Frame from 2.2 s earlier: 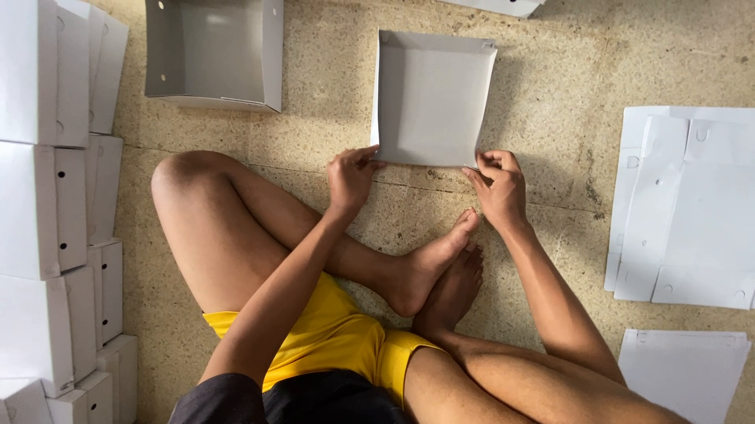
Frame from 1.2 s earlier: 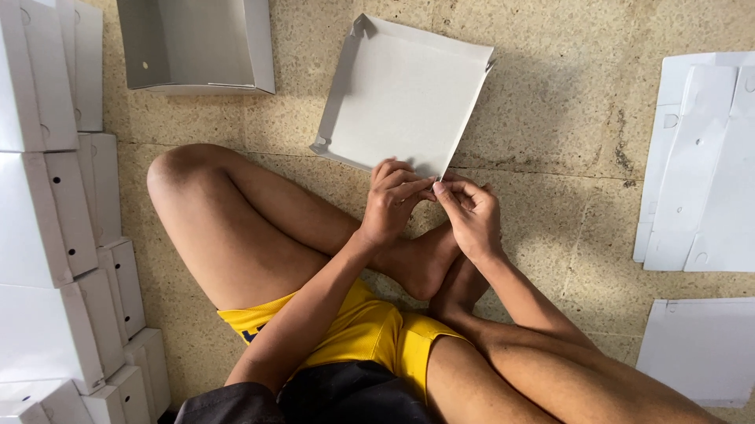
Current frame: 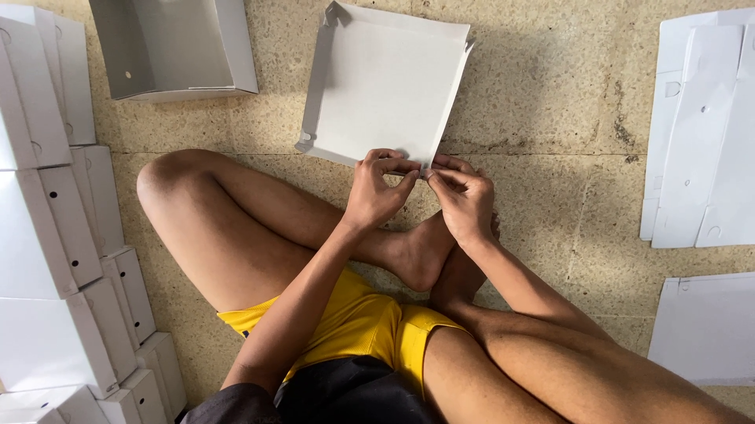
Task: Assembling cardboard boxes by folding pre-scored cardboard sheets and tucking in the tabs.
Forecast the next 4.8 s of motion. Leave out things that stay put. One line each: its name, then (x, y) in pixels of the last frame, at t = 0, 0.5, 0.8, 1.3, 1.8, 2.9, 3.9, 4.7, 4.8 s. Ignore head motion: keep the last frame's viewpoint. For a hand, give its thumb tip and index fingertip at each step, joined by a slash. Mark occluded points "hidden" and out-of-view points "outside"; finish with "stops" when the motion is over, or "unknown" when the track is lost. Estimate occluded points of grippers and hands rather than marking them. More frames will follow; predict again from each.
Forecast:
shallow white cardboard box lid: (386, 90) (380, 89) (380, 90) (372, 92) (373, 94) (388, 127) (271, 165) (242, 203) (244, 203)
left hand: (413, 176)/(418, 172) (416, 173)/(421, 167) (416, 172)/(423, 167) (418, 173)/(421, 167) (421, 177)/(421, 170) (348, 210)/(352, 206) (333, 195)/(331, 156) (333, 197)/(322, 181) (345, 198)/(332, 181)
right hand: (426, 175)/(426, 172) (429, 172)/(426, 170) (428, 171)/(427, 168) (427, 177)/(426, 167) (435, 178)/(429, 170) (492, 145)/(502, 90) (326, 198)/(305, 182) (318, 219)/(313, 195) (310, 217)/(313, 198)

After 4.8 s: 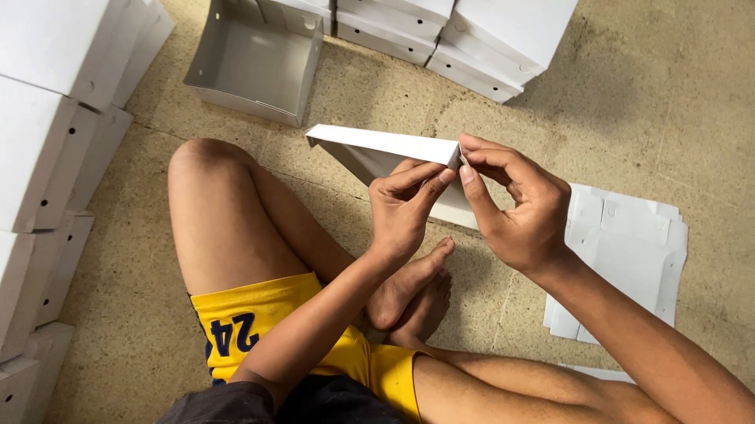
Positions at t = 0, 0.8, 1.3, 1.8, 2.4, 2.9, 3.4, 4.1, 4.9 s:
shallow white cardboard box lid: (387, 159) (391, 166) (397, 158) (389, 151) (400, 110) (436, 166) (420, 222) (413, 223) (404, 229)
left hand: (455, 178)/(451, 165) (457, 182)/(456, 170) (459, 178)/(460, 173) (454, 182)/(450, 173) (468, 186)/(460, 176) (450, 338)/(460, 285) (326, 131)/(346, 128) (334, 158)/(324, 152) (335, 159)/(321, 152)
right hand: (469, 167)/(470, 158) (468, 166)/(473, 166) (471, 169)/(475, 174) (476, 184)/(464, 179) (467, 177)/(474, 160) (527, 158)/(561, 111) (514, 162)/(526, 145) (494, 158)/(501, 153) (483, 172)/(473, 154)

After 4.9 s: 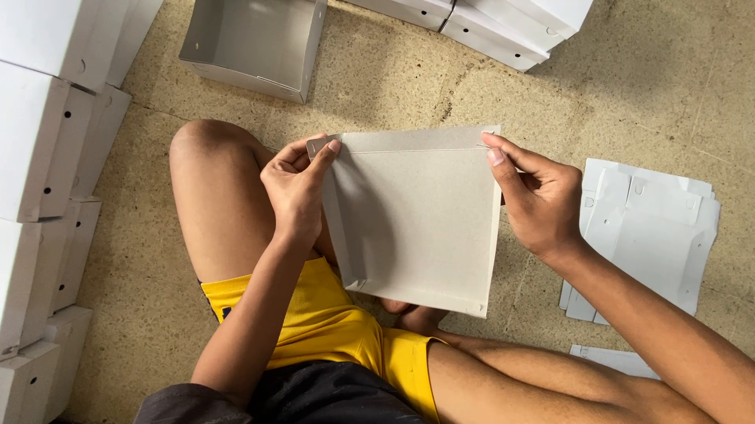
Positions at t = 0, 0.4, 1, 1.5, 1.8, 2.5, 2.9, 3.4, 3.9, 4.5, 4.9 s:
shallow white cardboard box lid: (413, 218) (430, 234) (441, 262) (430, 245) (431, 234) (435, 230) (437, 234) (452, 130) (433, 155) (434, 151) (432, 148)
left hand: (338, 144)/(323, 136) (290, 147)/(336, 141) (330, 151)/(366, 156) (343, 152)/(363, 163) (341, 150)/(365, 158) (346, 154)/(367, 164) (348, 150)/(370, 152) (397, 187)/(397, 151) (444, 229)/(449, 224) (449, 222)/(449, 213) (449, 221)/(449, 207)
right hand: (498, 157)/(488, 137) (533, 133)/(507, 136) (525, 141)/(515, 165) (524, 140)/(502, 152) (515, 152)/(500, 155) (510, 144)/(493, 148) (514, 138)/(489, 154) (500, 160)/(514, 146) (453, 205)/(453, 206) (456, 201)/(454, 187) (452, 211)/(458, 188)

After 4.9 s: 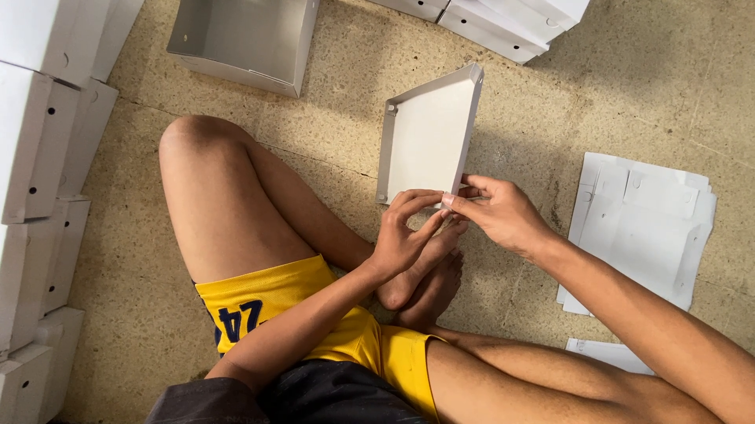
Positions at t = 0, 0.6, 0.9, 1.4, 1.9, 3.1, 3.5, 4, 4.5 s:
shallow white cardboard box lid: (429, 139) (428, 137) (428, 138) (422, 136) (422, 136) (408, 132) (408, 133) (418, 135) (460, 138)
left hand: (446, 214)/(446, 200) (446, 212)/(444, 199) (448, 215)/(445, 200) (448, 215)/(448, 205) (438, 210)/(446, 204) (436, 201)/(441, 201) (436, 200)/(441, 201) (427, 205)/(433, 207) (431, 216)/(431, 214)
right hand: (449, 204)/(455, 180) (453, 203)/(455, 202) (455, 206)/(456, 206) (453, 211)/(457, 207) (454, 210)/(459, 204) (451, 207)/(445, 190) (450, 207)/(450, 195) (447, 210)/(456, 197) (470, 170)/(491, 128)

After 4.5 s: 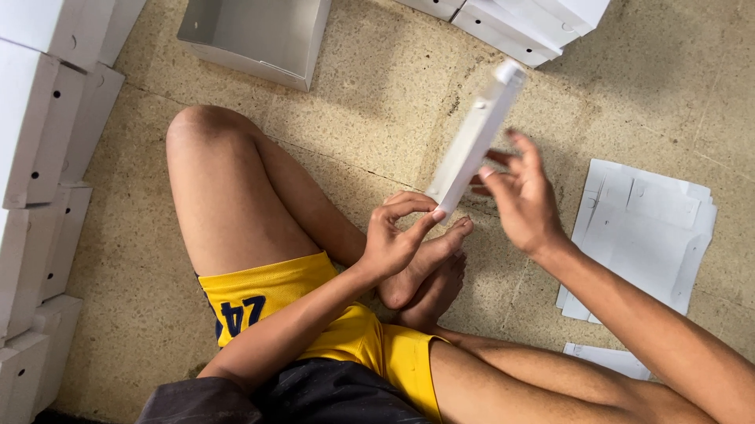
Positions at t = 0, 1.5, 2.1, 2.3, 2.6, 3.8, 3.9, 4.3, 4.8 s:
shallow white cardboard box lid: (474, 139) (439, 126) (442, 125) (452, 121) (422, 129) (407, 153) (405, 154) (400, 156) (398, 157)
left hand: (441, 216)/(441, 215) (384, 186)/(367, 152) (386, 187)/(373, 153) (403, 185)/(362, 151) (452, 201)/(456, 174) (460, 190)/(466, 184) (459, 192)/(464, 183) stops
right hand: (483, 172)/(506, 131) (490, 165)/(506, 132) (491, 170)/(501, 139) (491, 168)/(502, 139) (463, 187)/(467, 158) (459, 201)/(464, 150) (462, 195)/(462, 148) (462, 189)/(473, 173) (467, 182)/(473, 173)

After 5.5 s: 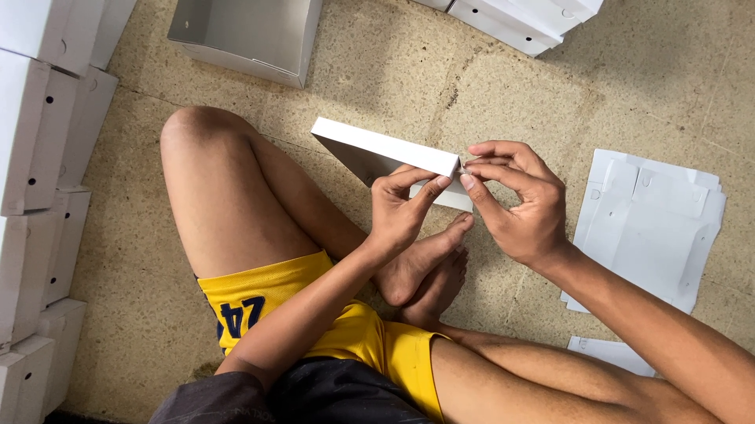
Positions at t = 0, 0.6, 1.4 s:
right hand: (468, 174)/(468, 170) (464, 173)/(463, 171) (459, 185)/(452, 183)

